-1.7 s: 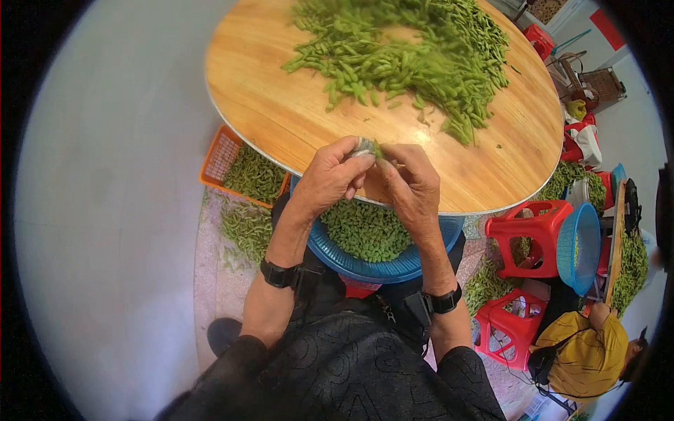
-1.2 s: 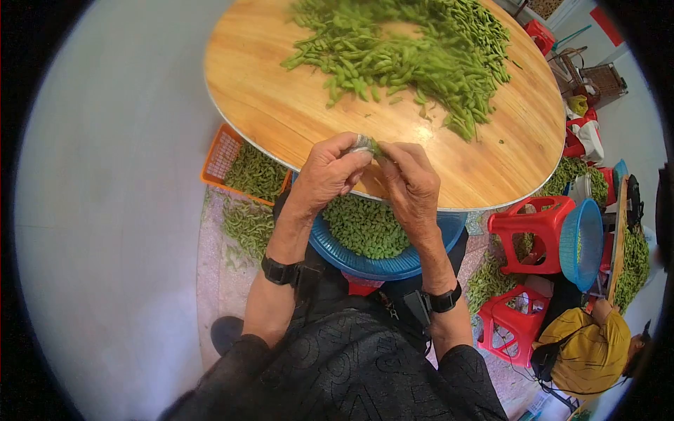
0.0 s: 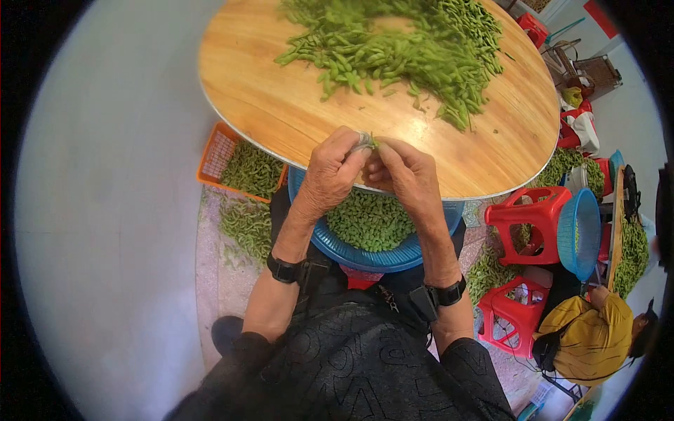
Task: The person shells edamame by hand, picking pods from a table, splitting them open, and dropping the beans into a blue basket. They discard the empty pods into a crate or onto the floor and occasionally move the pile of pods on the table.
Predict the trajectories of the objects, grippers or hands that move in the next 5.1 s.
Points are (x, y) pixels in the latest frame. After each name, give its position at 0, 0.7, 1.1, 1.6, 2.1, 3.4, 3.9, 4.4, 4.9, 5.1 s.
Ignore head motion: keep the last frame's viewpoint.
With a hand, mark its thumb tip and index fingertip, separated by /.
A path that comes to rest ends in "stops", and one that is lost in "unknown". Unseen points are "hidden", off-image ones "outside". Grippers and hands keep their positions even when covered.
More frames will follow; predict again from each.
green edamame pod: hidden hidden hidden hidden (458, 119) (366, 142) (368, 144) stops
left hand: (364, 150)/(361, 150) (367, 158)/(367, 152) (367, 158)/(367, 153) (229, 177)/(233, 177) (231, 180)/(234, 181) (360, 150)/(366, 151) stops
right hand: (384, 147)/(372, 142) (385, 138)/(376, 146) (389, 148)/(378, 145) (399, 214)/(399, 208) (461, 130)/(464, 121) (375, 160)/(379, 148) (377, 160)/(378, 142) (378, 161)/(380, 143) (376, 162)/(375, 147) (376, 160)/(372, 149)

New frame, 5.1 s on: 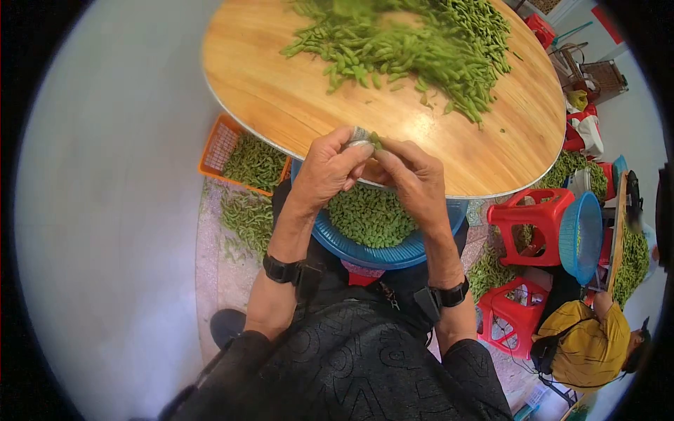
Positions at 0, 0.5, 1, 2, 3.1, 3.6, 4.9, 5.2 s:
left hand: (368, 147)/(370, 151) (365, 148)/(370, 151) (365, 149)/(368, 154) (370, 135)/(368, 142) (372, 142)/(371, 149) (374, 143)/(371, 149) (225, 178)/(227, 177) (228, 175)/(230, 174)
right hand: (382, 155)/(378, 144) (386, 151)/(377, 147) (390, 142)/(380, 151) (389, 139)/(388, 129) (387, 141)/(378, 137) (387, 141)/(379, 140) (468, 143)/(463, 132) (474, 119)/(477, 117)

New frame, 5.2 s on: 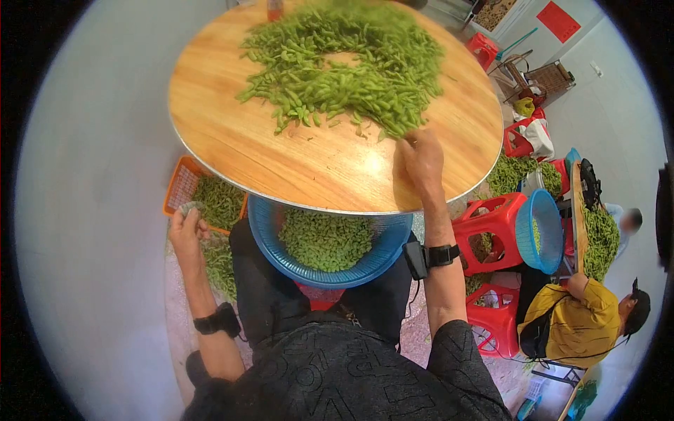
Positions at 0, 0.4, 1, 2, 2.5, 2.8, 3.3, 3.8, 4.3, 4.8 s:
green edamame pod: (401, 135) (391, 145) (324, 179) (327, 182) (326, 185) (328, 184) (332, 201) (330, 197) (332, 201) (325, 194)
left hand: (194, 209)/(195, 208) (235, 193)/(241, 187) (314, 183)/(321, 183) (319, 186)/(323, 188) (321, 190)/(323, 194) (324, 188)/(323, 193) (324, 201)/(325, 204) (323, 198)/(324, 203) (323, 202)/(323, 207) (319, 198)/(319, 205)
right hand: (404, 142)/(408, 139) (396, 150)/(392, 151) (338, 187)/(331, 176) (335, 196)/(333, 178) (332, 202)/(329, 180) (337, 196)/(327, 180) (340, 196)/(331, 202) (339, 196)/(333, 194) (339, 194)/(333, 194) (332, 197)/(324, 201)

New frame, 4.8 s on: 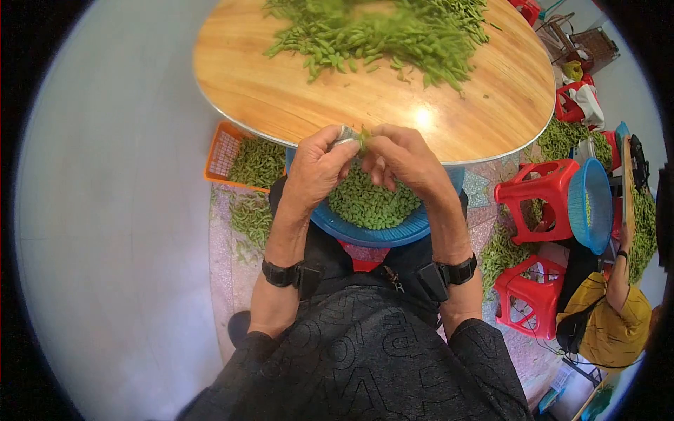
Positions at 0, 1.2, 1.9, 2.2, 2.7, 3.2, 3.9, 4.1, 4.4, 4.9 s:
green edamame pod: (363, 140) (353, 140) (358, 142) (361, 146) (361, 147) (359, 153) hidden hidden hidden hidden
green edamame pod: hidden hidden hidden hidden hidden hidden hidden hidden (446, 75) (411, 99)
left hand: (356, 144)/(356, 152) (344, 139)/(348, 141) (358, 153)/(361, 155) (360, 158)/(361, 157) (361, 163)/(358, 162) (355, 165)/(355, 163) (235, 163)/(237, 168) (238, 168)/(238, 175) (235, 167)/(238, 166) (308, 144)/(316, 140)
right hand: (371, 143)/(363, 149) (365, 162)/(362, 148) (372, 160)/(369, 152) (378, 153)/(366, 156) (373, 147)/(366, 153) (376, 161)/(363, 154) (406, 188)/(402, 186) (458, 111)/(457, 106) (444, 80)/(448, 73) (420, 111)/(415, 114)

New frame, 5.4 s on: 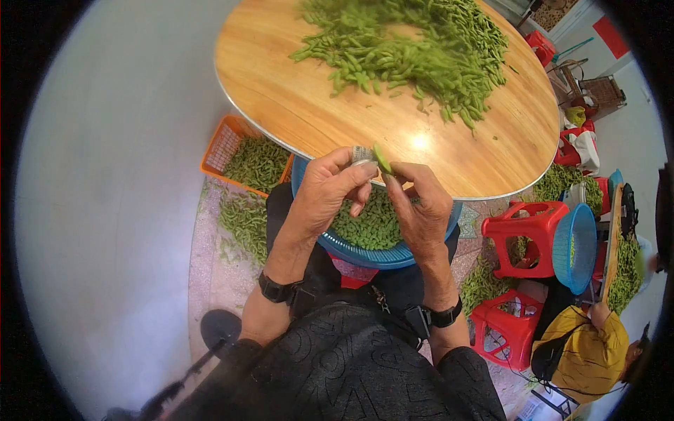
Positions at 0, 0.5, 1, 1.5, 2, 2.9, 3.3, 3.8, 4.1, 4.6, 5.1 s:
green edamame pod: (382, 160) (381, 162) (381, 165) (380, 169) (382, 171) (380, 175) (382, 179) (384, 188) (379, 175) (387, 158) (382, 150)
left hand: (369, 166)/(377, 167) (367, 163)/(375, 167) (368, 166)/(376, 168) (367, 168)/(375, 170) (370, 171)/(377, 174) (371, 181)/(367, 185) (374, 192)/(369, 186) (374, 193)/(372, 196) (371, 177)/(369, 185) (381, 152)/(381, 161) (377, 154)/(378, 160)
right hand: (390, 179)/(393, 166) (392, 184)/(395, 170) (390, 185)/(391, 163) (386, 193)/(389, 171) (392, 191)/(381, 179) (390, 183)/(381, 172) (389, 186)/(379, 179) (395, 183)/(379, 182) (394, 173)/(380, 169) (391, 145)/(389, 151) (387, 150)/(385, 143)

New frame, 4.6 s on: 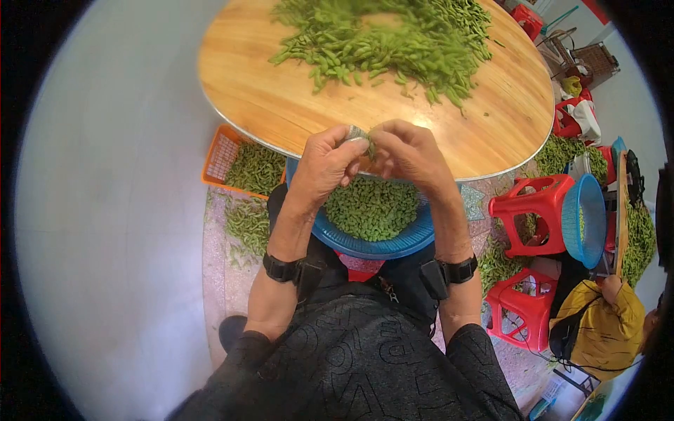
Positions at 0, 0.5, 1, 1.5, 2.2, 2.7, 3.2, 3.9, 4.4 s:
green edamame pod: (371, 147) (365, 140) (365, 139) (367, 129) (368, 122) (366, 118) (368, 122) stops
left hand: (363, 142)/(364, 152) (360, 144)/(362, 151) (361, 146)/(362, 150) (362, 132)/(364, 141) (363, 126)/(366, 130) (360, 120)/(362, 122) (358, 120)/(360, 126) (364, 122)/(368, 125) (363, 121)/(368, 122)
right hand: (373, 134)/(372, 140) (369, 139)/(368, 133) (373, 134)/(364, 134) (374, 131)/(367, 136) (373, 121)/(373, 134) (369, 118)/(370, 131) (374, 118)/(372, 130) (377, 125)/(376, 135) (376, 123)/(376, 130)

